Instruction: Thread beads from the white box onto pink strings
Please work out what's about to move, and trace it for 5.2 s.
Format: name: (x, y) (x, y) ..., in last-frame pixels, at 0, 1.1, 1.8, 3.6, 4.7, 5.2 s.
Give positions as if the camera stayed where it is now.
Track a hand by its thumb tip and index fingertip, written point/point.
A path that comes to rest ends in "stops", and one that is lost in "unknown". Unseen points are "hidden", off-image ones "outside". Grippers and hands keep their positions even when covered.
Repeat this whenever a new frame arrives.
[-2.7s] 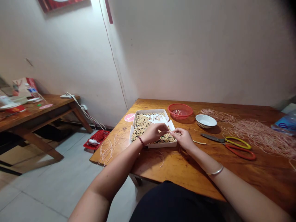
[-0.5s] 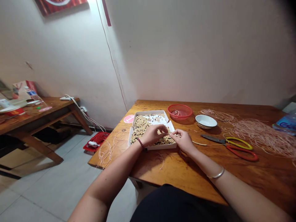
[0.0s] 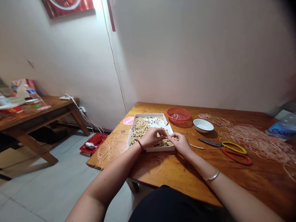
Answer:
left hand: (168, 138)/(167, 137) (167, 136)/(166, 133) (167, 135)/(167, 133) (168, 133)/(165, 134) (170, 133)/(169, 135) (166, 127)/(164, 129)

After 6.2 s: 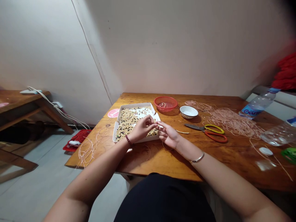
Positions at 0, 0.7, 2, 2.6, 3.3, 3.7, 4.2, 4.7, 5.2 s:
left hand: (158, 125)/(154, 124) (157, 125)/(153, 125) (158, 125)/(158, 129) (159, 125)/(154, 133) (157, 124)/(151, 133) (157, 125)/(150, 133) (153, 121)/(151, 125) (154, 123)/(152, 123) (153, 126)/(154, 126)
right hand: (157, 122)/(158, 124) (157, 122)/(157, 123) (159, 122)/(158, 122) (158, 122)/(157, 123) (160, 121)/(159, 122) (162, 118)/(165, 123) (156, 126)/(155, 125) (158, 123)/(158, 126) (159, 123)/(158, 125)

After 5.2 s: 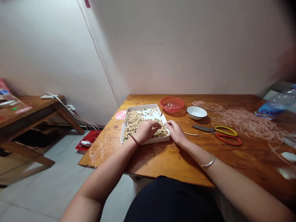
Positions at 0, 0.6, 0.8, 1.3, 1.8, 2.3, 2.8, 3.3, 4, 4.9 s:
pink string with threaded beads: (164, 125) (163, 124) (163, 124) (164, 124) (175, 125) (169, 121) (168, 125) (167, 124) (164, 123) (164, 121)
left hand: (160, 127)/(161, 128) (159, 126)/(160, 126) (159, 127)/(160, 126) (159, 127)/(161, 125) (160, 126)/(160, 126) (162, 127)/(162, 127) (163, 129)/(164, 128) (162, 126)/(163, 126) (160, 125)/(160, 124) (157, 115)/(155, 118)
right hand: (165, 124)/(164, 126) (165, 126)/(165, 125) (165, 126)/(164, 126) (166, 126)/(164, 126) (175, 120)/(175, 117) (170, 118)/(169, 117) (168, 118)/(168, 122) (170, 117)/(166, 123) (163, 124)/(164, 126) (166, 120)/(165, 123)

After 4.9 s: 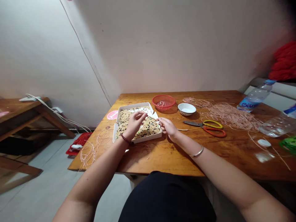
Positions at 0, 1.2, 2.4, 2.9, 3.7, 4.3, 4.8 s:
right hand: (157, 118)/(157, 121) (158, 119)/(160, 123) (154, 123)/(156, 127) (157, 123)/(158, 126) (154, 121)/(161, 129) (155, 122)/(157, 128) (154, 123)/(153, 127)

